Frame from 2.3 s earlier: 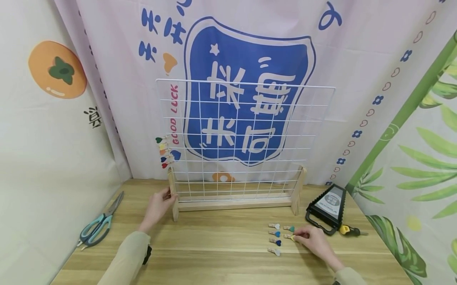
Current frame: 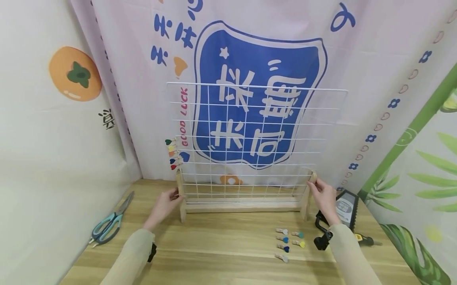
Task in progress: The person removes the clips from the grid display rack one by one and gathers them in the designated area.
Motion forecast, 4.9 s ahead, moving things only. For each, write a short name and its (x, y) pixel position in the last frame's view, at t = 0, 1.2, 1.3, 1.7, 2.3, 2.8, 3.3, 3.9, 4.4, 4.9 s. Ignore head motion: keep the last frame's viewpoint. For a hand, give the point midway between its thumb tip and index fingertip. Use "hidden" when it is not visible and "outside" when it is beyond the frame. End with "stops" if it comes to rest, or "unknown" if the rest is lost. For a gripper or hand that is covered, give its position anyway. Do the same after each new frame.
dark green heart wooden clip: (171, 142) (170, 141) (170, 141) (170, 141) (157, 142) (184, 178) (209, 211) (212, 223) (212, 226) (212, 227)
left hand: (178, 193) (161, 142) (161, 142) (160, 142) (147, 144) (175, 179) (199, 211) (204, 222) (203, 227) (203, 222)

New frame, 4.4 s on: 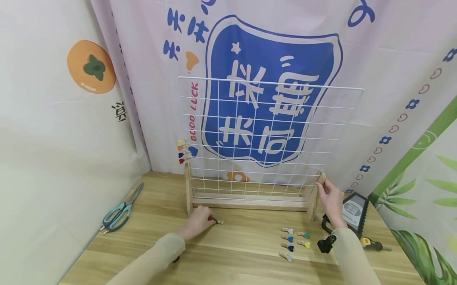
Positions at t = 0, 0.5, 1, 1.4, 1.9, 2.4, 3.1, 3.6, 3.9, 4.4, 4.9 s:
pale yellow heart wooden clip: (182, 142) (182, 142) (182, 142) (182, 142) (182, 142) (181, 142) (177, 140) (186, 160) (198, 186) (203, 216) (204, 221)
left hand: (209, 221) (209, 217) (188, 175) (169, 147) (173, 142) (172, 141) (167, 140) (174, 161) (187, 186) (192, 215) (195, 220)

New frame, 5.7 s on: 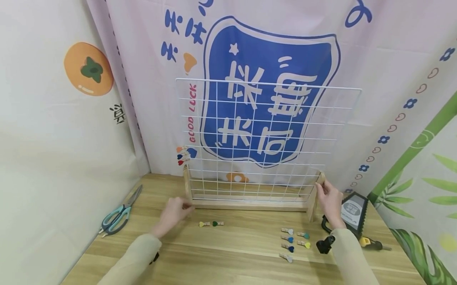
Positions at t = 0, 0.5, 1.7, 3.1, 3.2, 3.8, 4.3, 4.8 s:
orange heart wooden clip: (181, 150) (181, 150) (176, 148) (220, 231) stops
left hand: (187, 208) (166, 154) (166, 150) (213, 229) (213, 230) (210, 228) (186, 178) (170, 156)

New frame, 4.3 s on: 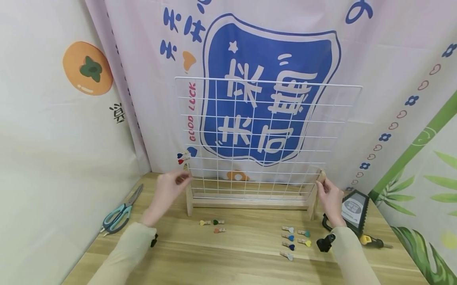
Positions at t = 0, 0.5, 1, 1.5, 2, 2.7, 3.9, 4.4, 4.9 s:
navy heart wooden clip: (182, 155) (182, 155) (181, 154) (177, 153) (180, 168) (202, 220) (204, 231) stops
left hand: (186, 178) (170, 155) (172, 155) (168, 153) (170, 170) (192, 221) (192, 223) (171, 171) (174, 162)

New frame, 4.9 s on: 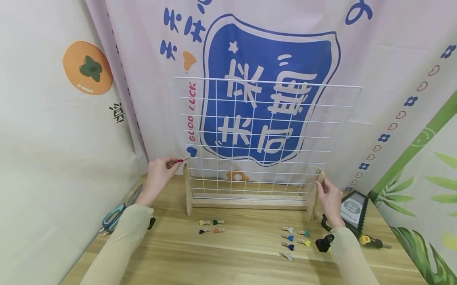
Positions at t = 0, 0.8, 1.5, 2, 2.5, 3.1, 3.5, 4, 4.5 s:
red heart wooden clip: (182, 160) (179, 162) (182, 186) (209, 220) (218, 235) stops
left hand: (174, 162) (170, 164) (174, 188) (200, 221) (211, 236) stops

